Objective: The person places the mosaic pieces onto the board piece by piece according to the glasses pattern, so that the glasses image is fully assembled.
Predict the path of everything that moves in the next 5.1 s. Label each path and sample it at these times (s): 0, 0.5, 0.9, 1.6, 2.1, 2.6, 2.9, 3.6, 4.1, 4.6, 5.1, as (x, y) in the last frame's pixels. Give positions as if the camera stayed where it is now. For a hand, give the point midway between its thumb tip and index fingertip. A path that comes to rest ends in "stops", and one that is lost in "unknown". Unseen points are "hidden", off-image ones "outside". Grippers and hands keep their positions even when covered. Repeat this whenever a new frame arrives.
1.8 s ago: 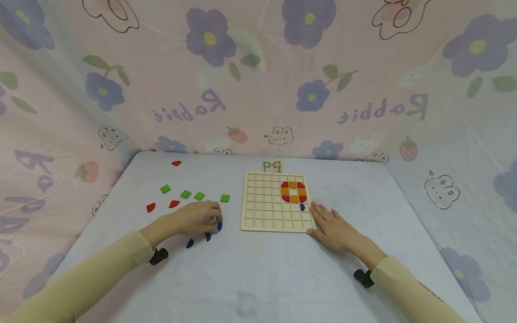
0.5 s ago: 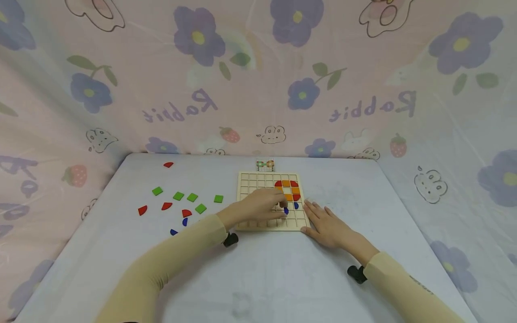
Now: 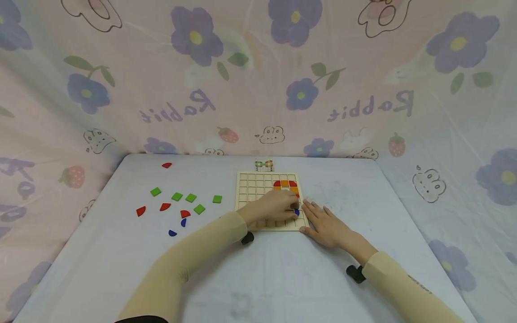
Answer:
blue semicircle mosaic piece: (200, 238) (200, 238) (200, 238) (200, 238) (200, 238) (200, 238) (200, 238) (200, 237) (209, 234) (238, 230) (270, 222)
left hand: (300, 215) (300, 216) (302, 215) (301, 213) (282, 202) (236, 206) (213, 223) (201, 242) (211, 239) (241, 234) (274, 225)

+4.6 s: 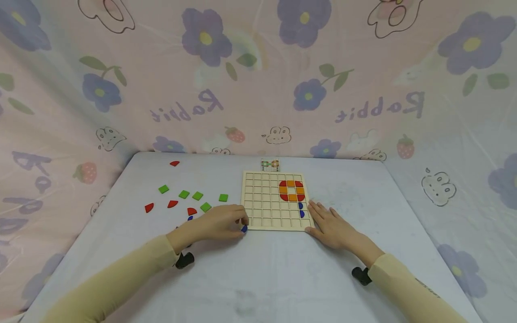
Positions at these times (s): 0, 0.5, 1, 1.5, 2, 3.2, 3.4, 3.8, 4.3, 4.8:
blue semicircle mosaic piece: (244, 229) (276, 221) (294, 219) (298, 222) stops
left hand: (247, 232) (279, 225) (298, 222) (303, 225) (302, 225) (295, 211) (279, 202) (239, 194) (203, 203) (206, 211)

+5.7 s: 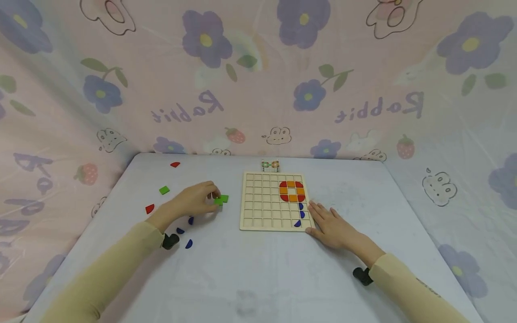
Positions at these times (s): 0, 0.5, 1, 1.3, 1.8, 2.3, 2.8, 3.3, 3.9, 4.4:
green square mosaic piece: (218, 202) (254, 192) (274, 190) stops
left hand: (221, 204) (256, 194) (276, 191) (279, 191) (279, 192) (276, 185) (240, 184) (222, 198) stops

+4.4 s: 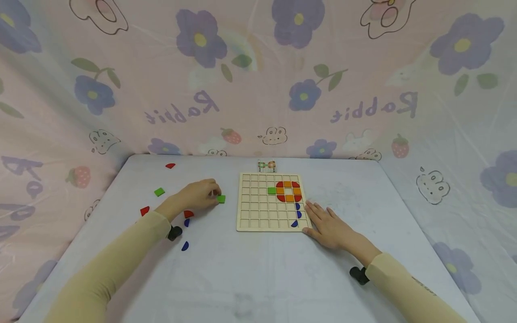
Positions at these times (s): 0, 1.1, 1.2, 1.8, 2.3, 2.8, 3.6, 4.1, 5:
green square mosaic piece: (221, 199) (260, 188) stops
red quarter-circle mosaic piece: (188, 214) (188, 214) (188, 214) (188, 214) (188, 214) (188, 214) (188, 213) (189, 213) (233, 196)
left hand: (221, 200) (261, 189) (262, 190) (263, 192) (262, 188) (228, 185) (187, 215) (188, 215) (235, 198)

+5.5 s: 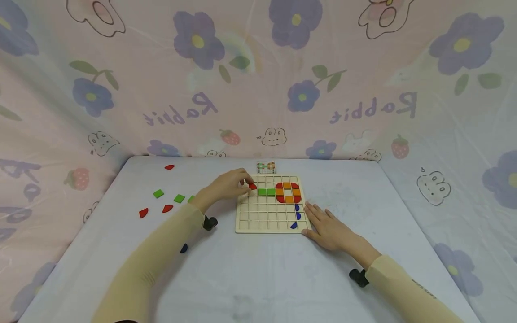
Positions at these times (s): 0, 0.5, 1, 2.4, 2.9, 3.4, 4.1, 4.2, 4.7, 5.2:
red quarter-circle mosaic piece: (252, 187) (262, 184) stops
green square mosaic piece: (191, 198) (191, 198) (191, 198) (191, 198) (191, 198) (191, 198) (193, 201) (193, 200) (192, 201) (204, 195)
left hand: (254, 188) (263, 185) (264, 186) (263, 186) (242, 180) (201, 186) (192, 203) (192, 203) (193, 203) (205, 196)

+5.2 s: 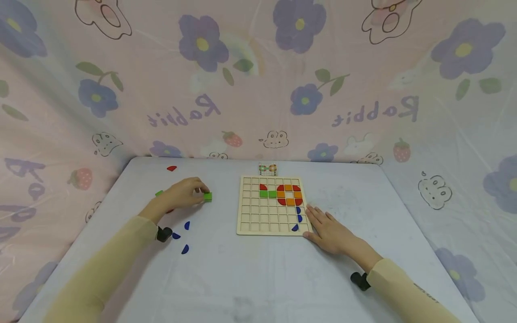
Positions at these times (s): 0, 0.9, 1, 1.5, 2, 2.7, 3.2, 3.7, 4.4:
green square mosaic piece: (207, 196) (250, 187) (253, 187) stops
left hand: (207, 197) (250, 188) (252, 187) (257, 187) (255, 187) (256, 188) (246, 181) (208, 182) (171, 171)

